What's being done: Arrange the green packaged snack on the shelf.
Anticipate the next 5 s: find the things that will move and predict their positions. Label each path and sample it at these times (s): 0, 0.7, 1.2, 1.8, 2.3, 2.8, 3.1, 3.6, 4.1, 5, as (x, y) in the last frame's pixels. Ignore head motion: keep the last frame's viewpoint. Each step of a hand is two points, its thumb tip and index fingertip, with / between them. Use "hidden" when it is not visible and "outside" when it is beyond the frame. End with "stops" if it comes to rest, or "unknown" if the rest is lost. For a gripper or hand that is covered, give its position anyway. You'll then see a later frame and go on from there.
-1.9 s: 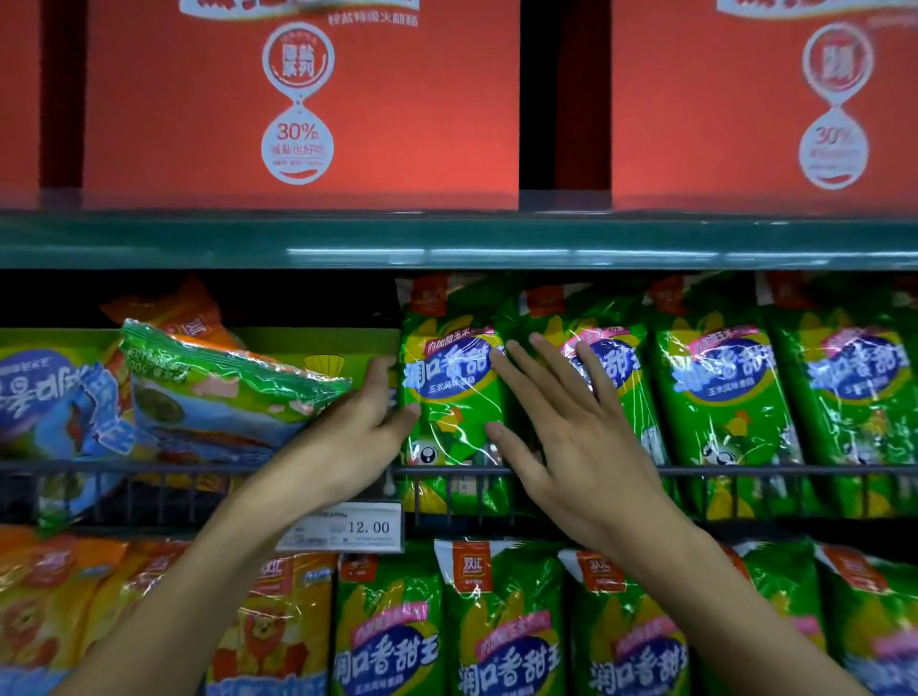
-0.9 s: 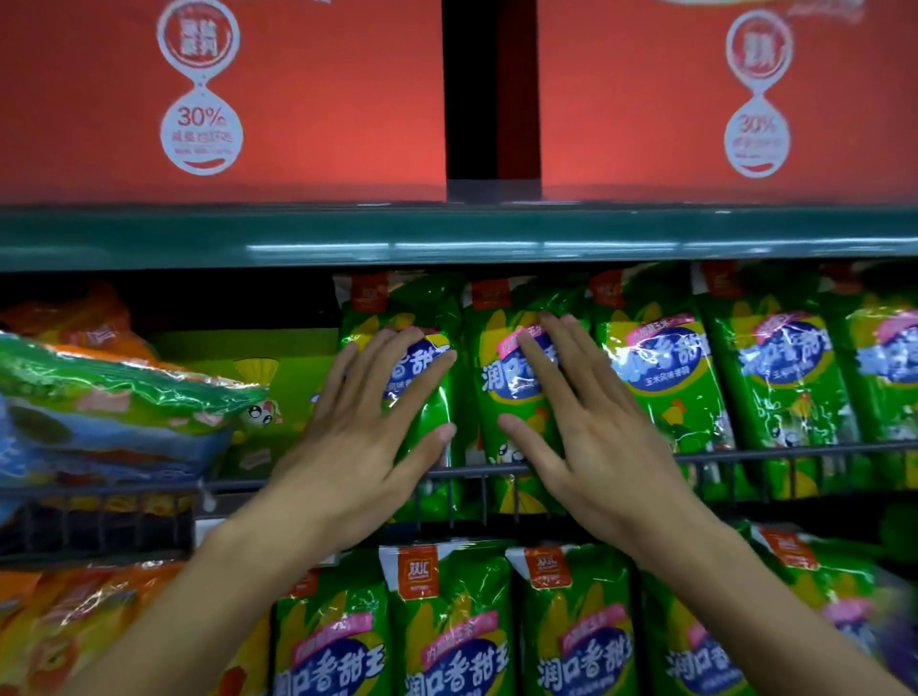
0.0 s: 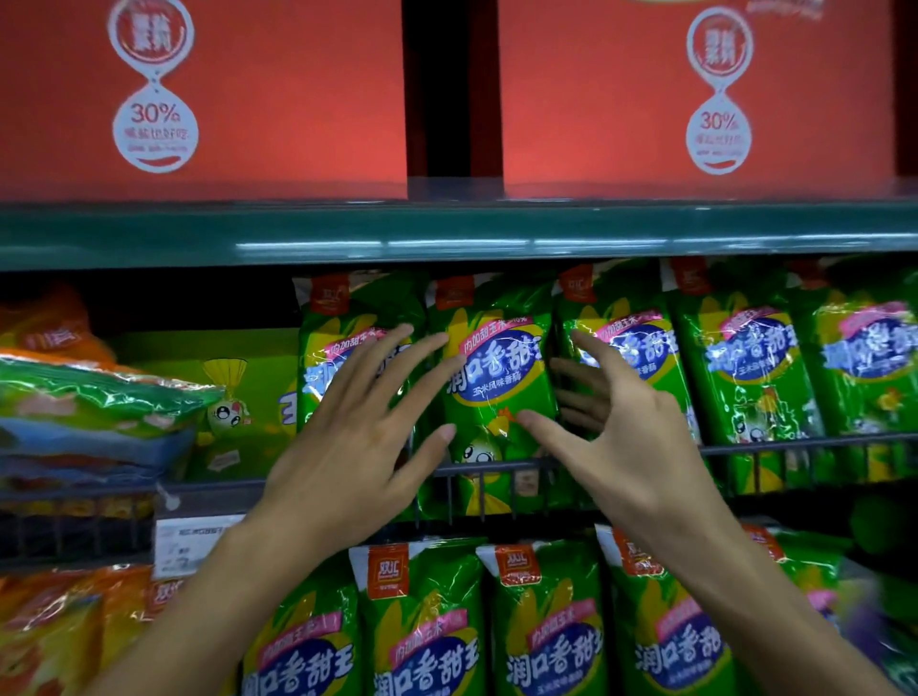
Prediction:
green corn sausage pack: (495, 390) (504, 380) (487, 381) (507, 346) (495, 372) (494, 382) (494, 379) (504, 384) (492, 383) (511, 384)
left hand: (452, 422)/(457, 351) (428, 393)/(414, 333) (472, 436)/(462, 381) (491, 347)/(471, 296) (476, 379)/(404, 272) (477, 369)/(401, 271) (475, 351)/(459, 292) (481, 343)/(467, 293) (471, 405)/(478, 327) (547, 351)/(535, 295)
right hand: (513, 419)/(561, 330) (508, 433)/(551, 358) (498, 457)/(536, 349) (545, 354)/(532, 314) (527, 371)/(540, 349) (522, 410)/(530, 315) (515, 388)/(531, 303) (559, 367)/(525, 304) (523, 437)/(517, 371) (568, 341)/(574, 309)

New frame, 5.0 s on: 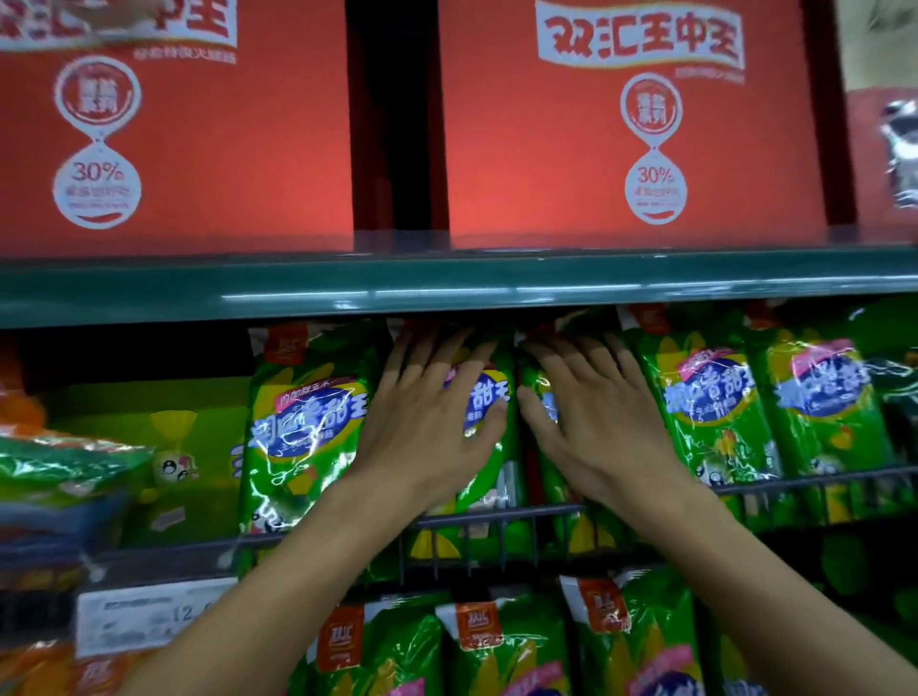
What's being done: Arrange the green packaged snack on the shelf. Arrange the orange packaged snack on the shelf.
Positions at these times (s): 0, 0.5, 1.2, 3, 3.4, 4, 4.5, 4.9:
orange lion sausage pack: (57, 488) (57, 488) (57, 488) (107, 403) (96, 411) (79, 421) (165, 372) (117, 361)
left hand: (501, 398)/(492, 340) (487, 457)/(482, 383) (144, 665)/(177, 576) outside unknown
right hand: (524, 386)/(533, 353) (544, 464)/(548, 390) (313, 594)/(324, 496) unknown

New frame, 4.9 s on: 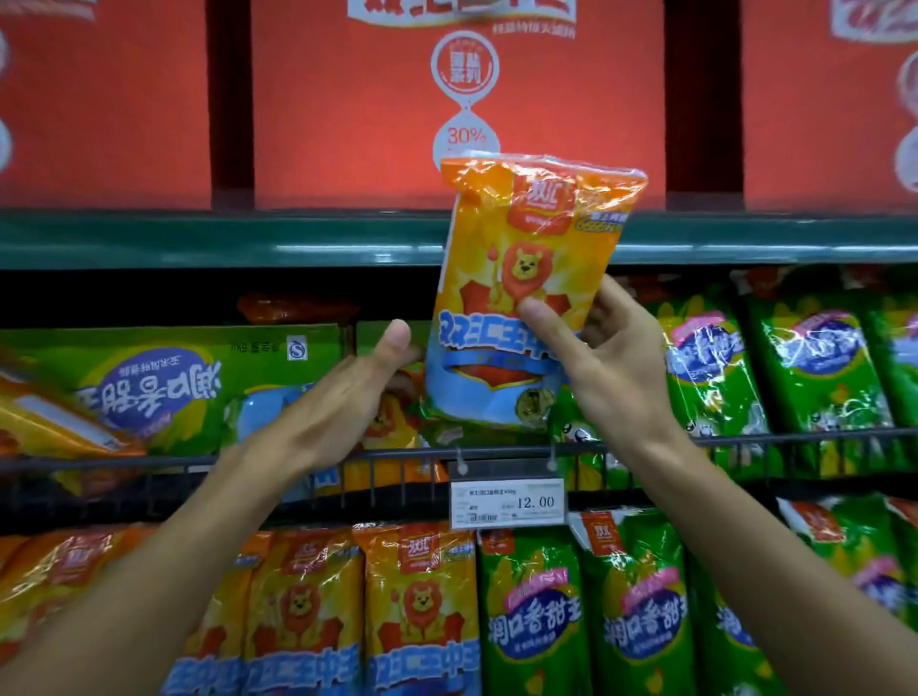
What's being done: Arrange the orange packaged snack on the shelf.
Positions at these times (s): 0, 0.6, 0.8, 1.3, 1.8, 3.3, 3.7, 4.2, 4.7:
orange lion sausage pack: (524, 294) (504, 366) (499, 365) (487, 370) (473, 377) (498, 362) stops
orange lion sausage pack: (366, 431) (303, 420) (303, 420) (303, 420) (303, 420) (256, 398) (218, 375) (232, 359) (262, 335)
left hand: (393, 327)/(444, 341) (450, 401)/(445, 399) (450, 405)/(452, 388) (459, 385)/(469, 312) (453, 407)/(450, 327) (298, 388)/(285, 356) (255, 396)/(237, 360) (286, 419)/(289, 363) (275, 392)/(293, 352)
right hand: (530, 312)/(537, 279) (508, 367)/(499, 365) (500, 367)/(495, 356) (507, 399)/(538, 311) (499, 414)/(510, 337) (381, 430)/(395, 389) (341, 416)/(402, 332) (331, 372)/(385, 276) (358, 375)/(355, 330)

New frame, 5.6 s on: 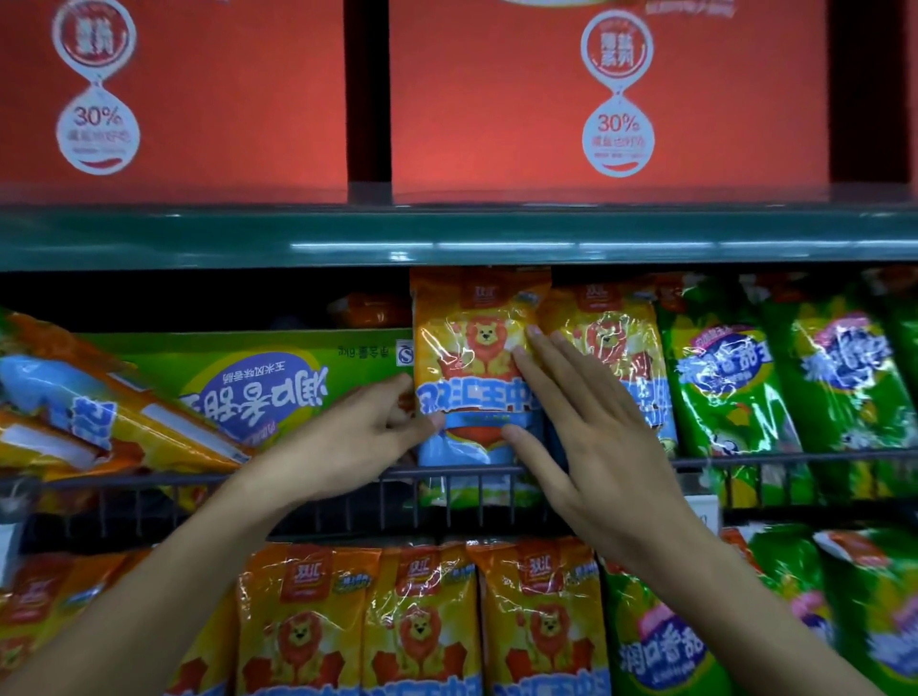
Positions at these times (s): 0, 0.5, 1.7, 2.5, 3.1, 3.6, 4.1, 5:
orange lion sausage pack: (108, 405) (108, 405) (108, 405) (188, 389) (217, 394) (257, 330) (277, 327) (304, 378)
left hand: (453, 411)/(426, 376) (441, 414)/(413, 369) (244, 482)/(271, 439) (6, 514)/(57, 480) (126, 418)/(107, 302) (161, 379)/(161, 320) (193, 397)/(217, 350) (246, 405)/(269, 358)
right hand: (509, 423)/(522, 343) (508, 421)/(515, 344) (399, 478)/(389, 405) (157, 416)/(183, 379) (241, 417)/(234, 338) (283, 379)/(416, 259) (297, 370)/(309, 302) (325, 405)/(365, 312)

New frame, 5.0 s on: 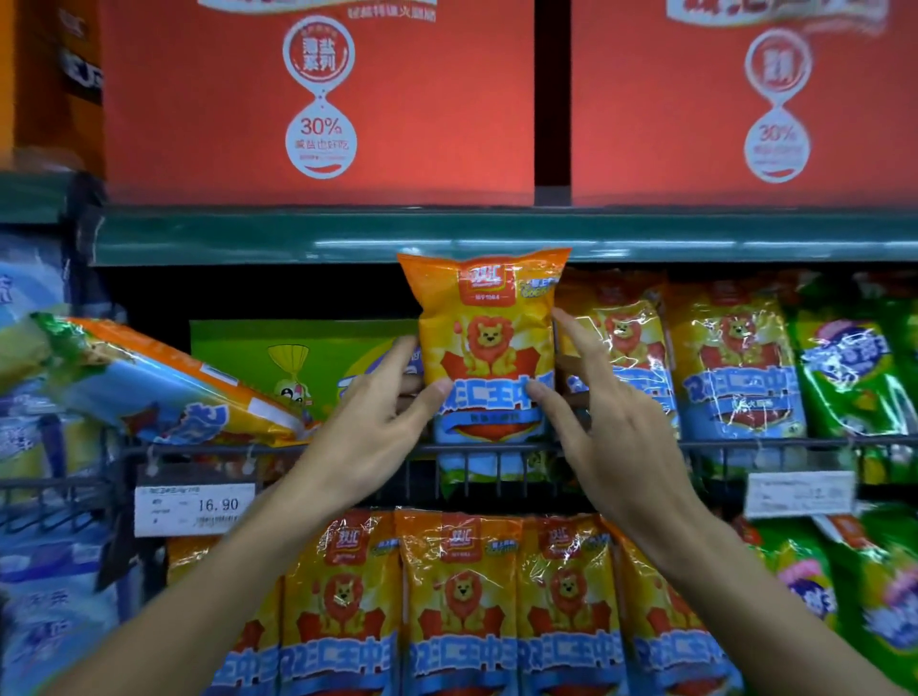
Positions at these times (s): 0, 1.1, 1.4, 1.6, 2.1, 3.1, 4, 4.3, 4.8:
orange lion sausage pack: (165, 387) (165, 387) (165, 387) (165, 387) (165, 387) (161, 372) (247, 470) (272, 472) (300, 366)
left hand: (451, 384)/(457, 343) (449, 358)/(443, 308) (456, 375)/(443, 303) (492, 403)/(515, 350) (483, 415)/(495, 361) (58, 451)/(36, 389) (151, 552)/(166, 505) (216, 556)/(231, 502) (185, 451)/(194, 363)
right hand: (533, 384)/(560, 303) (520, 400)/(522, 336) (541, 424)/(546, 363) (533, 432)/(543, 360) (532, 432)/(540, 363) (213, 405)/(244, 333) (302, 494)/(424, 390) (298, 541)/(415, 455) (332, 404)/(365, 346)

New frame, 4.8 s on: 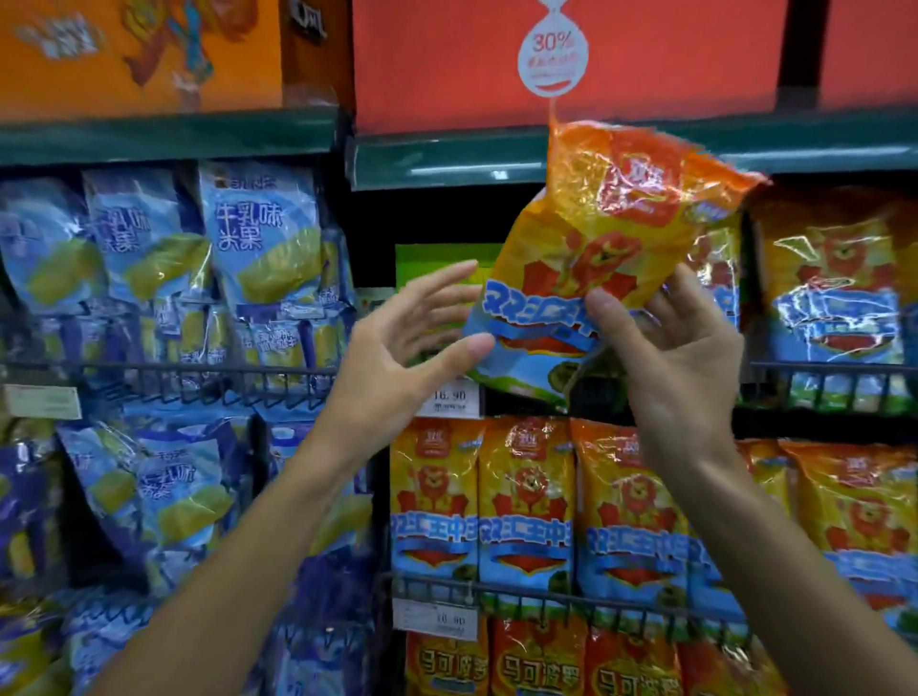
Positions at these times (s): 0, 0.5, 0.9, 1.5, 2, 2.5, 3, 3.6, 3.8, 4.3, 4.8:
orange lion sausage pack: (680, 290) (680, 290) (680, 290) (680, 290) (680, 290) (680, 290) (680, 290) (680, 290) (680, 290) (675, 290) (587, 277)
orange lion sausage pack: (588, 265) (506, 199) (462, 276) (461, 286) (435, 284) (429, 281) (433, 282) stops
left hand: (484, 336)/(474, 267) (439, 261)/(433, 216) (426, 310)/(424, 277) (435, 284)/(419, 293) (407, 283)/(398, 283) (433, 304)/(433, 237) (438, 285)/(432, 228) (452, 299)/(455, 246) (552, 309)/(551, 253) (649, 312)/(632, 285) (564, 270)/(542, 232)
right hand: (597, 304)/(626, 252) (523, 227)/(549, 169) (484, 297)/(483, 266) (488, 298)/(508, 319) (465, 291)/(480, 332) (454, 280)/(469, 231) (437, 278)/(459, 221) (531, 310)/(556, 239) (665, 308)/(716, 227) (706, 325)/(740, 264) (616, 298)/(643, 244)

